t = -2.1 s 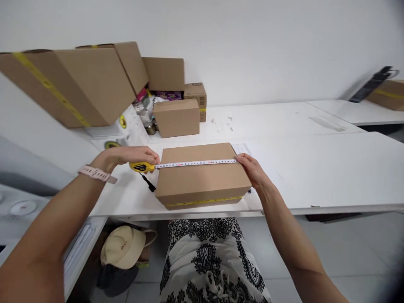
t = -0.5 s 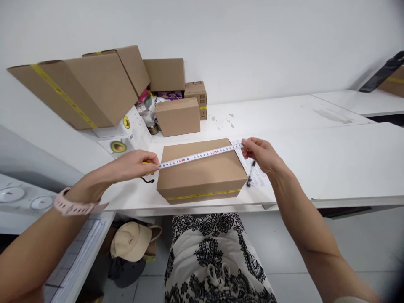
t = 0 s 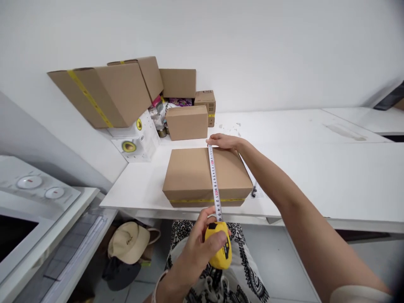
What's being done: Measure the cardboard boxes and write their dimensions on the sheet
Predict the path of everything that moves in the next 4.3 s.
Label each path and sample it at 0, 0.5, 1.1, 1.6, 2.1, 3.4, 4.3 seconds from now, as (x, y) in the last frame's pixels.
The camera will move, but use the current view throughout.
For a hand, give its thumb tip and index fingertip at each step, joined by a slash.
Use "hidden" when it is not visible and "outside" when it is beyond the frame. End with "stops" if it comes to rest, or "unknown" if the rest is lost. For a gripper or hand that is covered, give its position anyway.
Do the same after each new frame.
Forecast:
yellow tape measure: (218, 245) (227, 262) (231, 262) (200, 235) (163, 234) (208, 190) (204, 199)
left hand: (225, 232)/(223, 211) (237, 250)/(214, 206) (242, 251)/(215, 207) (214, 247)/(208, 222) (174, 236)/(168, 212) (215, 173)/(215, 179) (214, 178)/(212, 186)
right hand: (206, 142)/(211, 143) (207, 151)/(217, 149) (208, 149)/(215, 146) (233, 135)/(241, 138) (252, 203)/(252, 201) (215, 129)/(211, 127) (211, 131)/(212, 138)

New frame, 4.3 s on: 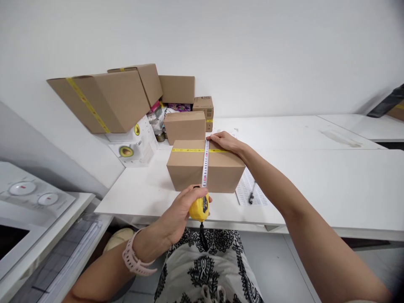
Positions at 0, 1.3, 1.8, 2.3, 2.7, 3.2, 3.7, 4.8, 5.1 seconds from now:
yellow tape measure: (199, 207) (201, 194) (230, 217) (244, 205) (243, 193) (234, 193) (241, 192) stops
black and white pen: (252, 193) (252, 193) (252, 193) (254, 188) (296, 172) (299, 193) (300, 189) (296, 192) (296, 192)
left hand: (208, 187)/(207, 194) (208, 177)/(209, 184) (240, 230)/(231, 192) (243, 203)/(252, 188) (244, 200)/(249, 190) (256, 195)/(261, 191) (276, 219)/(272, 202) unknown
right hand: (207, 138)/(209, 144) (208, 140)/(207, 140) (255, 190)/(254, 187) (261, 185)/(256, 187) (283, 176)/(284, 177) (277, 184)/(280, 188) (277, 185)/(279, 188) (273, 189)/(279, 194) (272, 189)/(279, 194)

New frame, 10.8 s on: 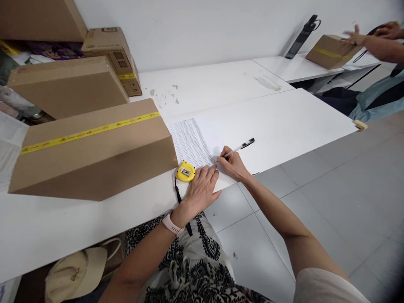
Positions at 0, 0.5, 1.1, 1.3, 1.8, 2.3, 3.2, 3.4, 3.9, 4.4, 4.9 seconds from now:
cardboard box with yellow tape: (97, 150) (97, 150) (97, 150) (97, 150) (97, 150) (97, 150) (97, 150) (97, 150) (103, 150) (118, 170) (118, 170)
yellow tape measure: (186, 172) (186, 172) (184, 173) (179, 201) (157, 262) outside (122, 256) (95, 242) (53, 215) outside outside
black and white pen: (236, 150) (232, 164) (214, 157) stops
left hand: (220, 189)/(218, 171) (222, 190)/(220, 174) (164, 199)/(161, 188) (157, 220)/(161, 196) (168, 289)/(156, 238) outside/(158, 298) (126, 275)/(141, 234) (108, 248)/(114, 231) (61, 214)/(70, 201) (11, 195)/(24, 204) (23, 182)/(30, 189)
right hand: (219, 158)/(223, 160) (220, 152)/(215, 148) (179, 184)/(181, 169) (171, 221)/(175, 189) (170, 289)/(159, 263) outside (123, 251)/(139, 239) (166, 209)/(168, 212) (177, 151)/(179, 157) (164, 123)/(173, 135) (170, 130)/(178, 141)

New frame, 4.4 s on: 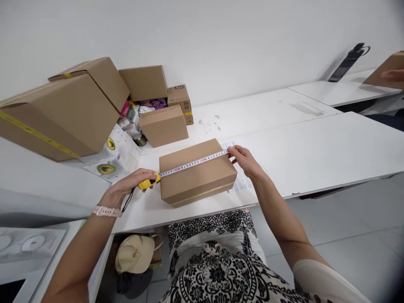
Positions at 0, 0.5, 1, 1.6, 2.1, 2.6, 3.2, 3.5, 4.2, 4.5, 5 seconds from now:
cardboard box with yellow tape: (196, 172) (196, 172) (196, 172) (196, 172) (196, 172) (196, 172) (187, 173) stops
yellow tape measure: (149, 181) (148, 177) (145, 181) (143, 184) (143, 184) (142, 185) (175, 239) (176, 238) (176, 245) (177, 251) (178, 251)
left hand: (159, 177)/(157, 183) (160, 172)/(158, 177) (158, 178)/(158, 183) (160, 182)/(158, 187) (159, 182)/(158, 187) (160, 182)/(157, 186) (179, 208)/(182, 213) (183, 208)/(185, 214) (184, 213)/(186, 219) (184, 216)/(186, 224) (184, 218)/(186, 226)
right hand: (226, 147)/(230, 154) (226, 150)/(230, 158) (222, 152)/(228, 159) (221, 153)/(227, 159) (221, 153)/(227, 159) (222, 151)/(227, 155) (204, 186)/(204, 173) (213, 156)/(207, 155) (193, 147)/(187, 146) stops

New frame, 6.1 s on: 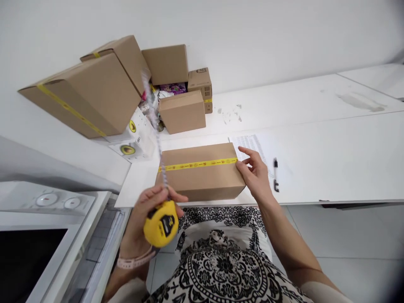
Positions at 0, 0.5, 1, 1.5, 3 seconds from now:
yellow tape measure: (162, 224) (187, 258) (213, 276) (237, 278) (213, 205)
left hand: (171, 189)/(174, 197) (200, 214)/(201, 225) (217, 227)/(220, 231) (237, 233)/(240, 234) (210, 208)/(212, 209)
right hand: (239, 161)/(237, 147) (224, 146)/(212, 134) (209, 145)/(202, 144) (207, 147)/(208, 149) (208, 146)/(209, 148)

